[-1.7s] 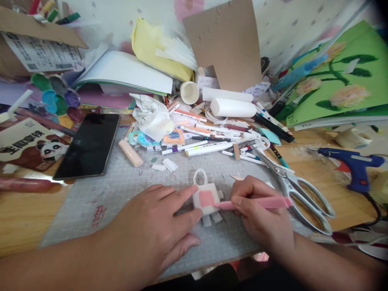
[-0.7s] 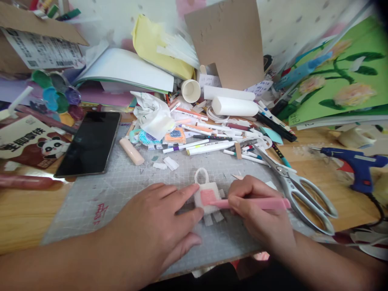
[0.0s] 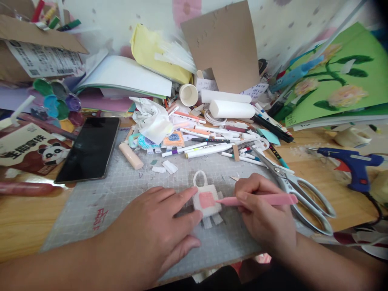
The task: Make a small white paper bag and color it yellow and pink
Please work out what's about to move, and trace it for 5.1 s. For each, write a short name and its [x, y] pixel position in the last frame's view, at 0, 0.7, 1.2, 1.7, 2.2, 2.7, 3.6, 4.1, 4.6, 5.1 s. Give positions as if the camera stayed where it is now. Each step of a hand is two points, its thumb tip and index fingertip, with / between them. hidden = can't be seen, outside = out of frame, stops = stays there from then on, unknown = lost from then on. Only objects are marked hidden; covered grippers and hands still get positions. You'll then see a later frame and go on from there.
small white paper bag with pink square: [207, 199] [207, 199] [207, 199] [207, 199] [207, 199] [207, 199] [209, 201] [229, 175] [223, 187] [221, 192]
pink marker pen: [258, 200] [259, 204] [250, 205] [247, 202] [256, 201] [234, 210] [249, 217] stops
large silver scissors: [290, 184] [290, 184] [290, 184] [290, 184] [290, 184] [290, 184] [282, 182] [345, 193] [282, 213] [275, 212]
left hand: [196, 238]/[204, 218] [197, 219]/[203, 212] [193, 231]/[201, 228] [195, 230]/[203, 227] [197, 207]/[200, 208] [201, 217]/[198, 220] [195, 215]/[202, 187] [228, 194]/[222, 154] [212, 210]/[217, 171] [212, 215]/[217, 176]
right hand: [239, 193]/[246, 206] [252, 195]/[248, 204] [240, 198]/[243, 212] [239, 196]/[241, 209] [248, 197]/[247, 197] [222, 220]/[224, 211] [305, 199]/[291, 182] [347, 202]/[311, 177] [286, 233]/[283, 194] [276, 228]/[272, 190]

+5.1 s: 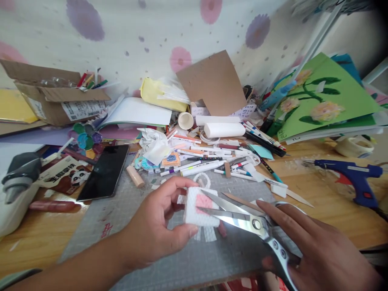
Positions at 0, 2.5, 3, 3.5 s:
small white paper bag with pink square: [202, 206] [198, 216] [196, 214] [195, 214]
large silver scissors: [264, 229] [271, 249] [269, 246] [267, 242]
left hand: [194, 227]/[198, 192] [190, 237]/[197, 196] [192, 234]/[197, 195] [191, 233]/[197, 198]
right hand: [269, 247]/[257, 205] [283, 262]/[260, 222] unknown

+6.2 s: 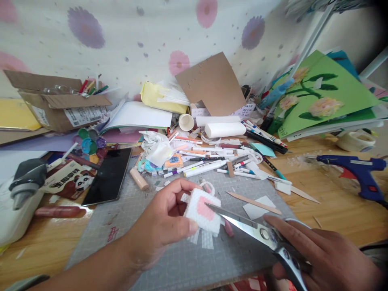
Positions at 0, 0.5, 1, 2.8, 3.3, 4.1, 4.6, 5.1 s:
small white paper bag with pink square: [204, 211] [206, 208] [206, 210] [206, 210] [206, 209] [206, 208] [202, 199] [203, 199]
large silver scissors: [270, 238] [272, 234] [267, 234] [268, 240] [275, 231] [280, 226] [278, 225] [281, 221]
left hand: [202, 228]/[204, 198] [203, 227]/[202, 196] [203, 230]/[203, 198] [203, 230]/[200, 198] [204, 234]/[202, 197] [204, 231]/[200, 197] [200, 217]/[194, 189] [199, 219]/[195, 187]
right hand: [283, 255]/[264, 223] [279, 256]/[262, 221] [284, 251]/[261, 220] [272, 262]/[258, 217] [280, 253]/[261, 214] [280, 250]/[266, 212] [280, 238]/[267, 209] [284, 236]/[275, 206]

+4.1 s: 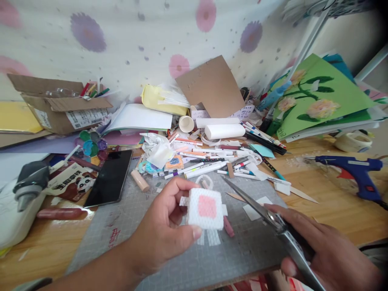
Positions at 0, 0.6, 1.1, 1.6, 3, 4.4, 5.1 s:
small white paper bag with pink square: [206, 209] [202, 200] [203, 200] [204, 206] [203, 201] hidden [184, 213]
large silver scissors: [279, 226] [277, 225] [279, 220] [274, 225] hidden [315, 267] [336, 212]
left hand: [205, 231]/[200, 198] [201, 218]/[195, 190] [200, 220]/[195, 189] [200, 226]/[198, 193] [198, 222]/[195, 191] [280, 287]/[258, 289] outside
right hand: [280, 250]/[265, 212] [280, 238]/[266, 210] [283, 236]/[274, 207] [288, 239]/[268, 210] unknown

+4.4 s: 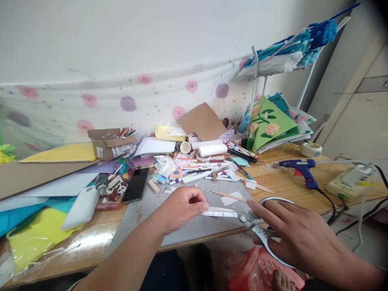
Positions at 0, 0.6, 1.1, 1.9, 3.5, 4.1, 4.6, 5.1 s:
small white paper bag with pink square: hidden [183, 203] [183, 203] [184, 204] [191, 199] stops
pink marker pen: [203, 199] [203, 199] [203, 199] [203, 199] [218, 184] [211, 194] [207, 195] [207, 195]
large silver scissors: [253, 221] [290, 200] [279, 188] [277, 190] [225, 176] stops
left hand: [211, 206]/[205, 211] [221, 260]/[224, 266] outside [178, 215]/[185, 196] [186, 207]/[181, 220] [187, 212]/[190, 213] [189, 221]/[190, 217] [189, 217]/[190, 216]
right hand: [270, 231]/[249, 205] [294, 203]/[292, 193] [283, 186]/[284, 183] [275, 186]/[277, 182] [216, 183]/[215, 193] [201, 196]/[206, 199] [197, 197]/[200, 200] [198, 197]/[201, 200]

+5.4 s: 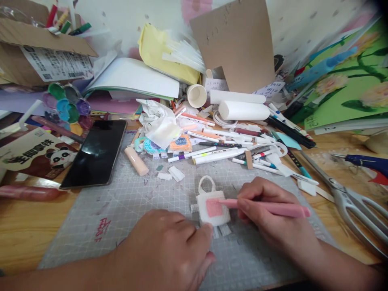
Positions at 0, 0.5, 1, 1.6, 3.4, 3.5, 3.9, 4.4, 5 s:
pink marker pen: [266, 207] [266, 206] [263, 210] [269, 209] [270, 213] [270, 211] [264, 205] [252, 208] [252, 212]
right hand: [235, 201]/[242, 210] [238, 198]/[245, 209] [234, 200]/[240, 209] [241, 198]/[250, 209] [242, 204]/[252, 218] [241, 201]/[252, 215] [237, 195]/[245, 207] [225, 200]/[230, 208] [225, 202]/[232, 214]

